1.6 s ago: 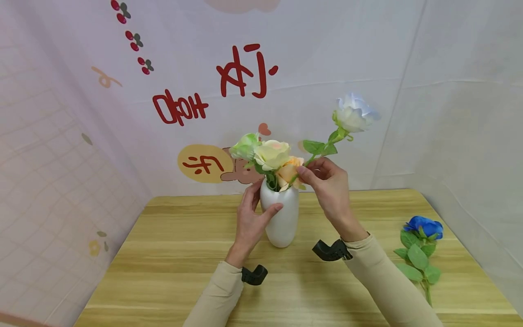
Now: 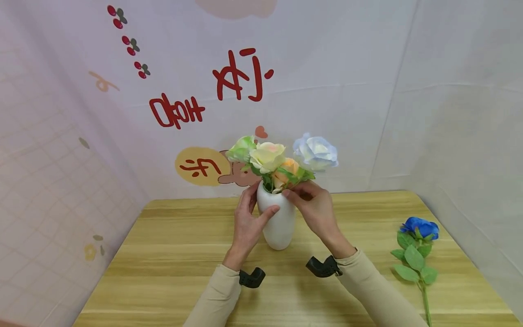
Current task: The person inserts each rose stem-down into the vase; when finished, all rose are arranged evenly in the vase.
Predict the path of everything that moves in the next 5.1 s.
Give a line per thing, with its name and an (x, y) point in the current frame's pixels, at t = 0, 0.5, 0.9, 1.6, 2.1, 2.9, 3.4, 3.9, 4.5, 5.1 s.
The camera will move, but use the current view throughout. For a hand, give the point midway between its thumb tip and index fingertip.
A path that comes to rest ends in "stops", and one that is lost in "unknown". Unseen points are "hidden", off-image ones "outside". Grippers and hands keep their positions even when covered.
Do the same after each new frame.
dark blue rose: (417, 254) (417, 254) (417, 254) (417, 254) (417, 254) (419, 259) (413, 253) (411, 228) (424, 184) (426, 158)
right hand: (286, 193) (315, 200) (352, 212) (422, 242) (443, 272) (424, 298) (420, 293) (416, 265) (409, 228) (396, 202)

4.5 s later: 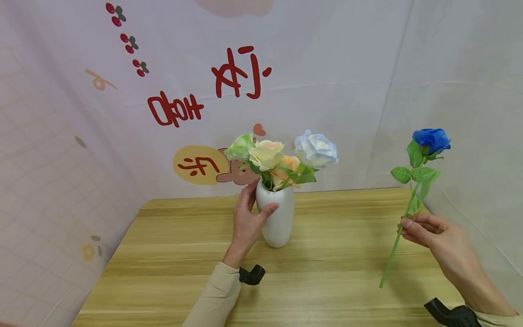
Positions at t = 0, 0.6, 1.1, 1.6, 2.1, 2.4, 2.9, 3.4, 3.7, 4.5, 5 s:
dark blue rose: (419, 178) (420, 153) (425, 135) (413, 126) (396, 121) (391, 122) (370, 137) (346, 151) (325, 154) (334, 150) (326, 152)
right hand: (405, 223) (392, 198) (375, 176) (356, 161) (338, 155) (335, 157) (317, 171) (300, 182) (289, 186) (343, 154) (324, 149)

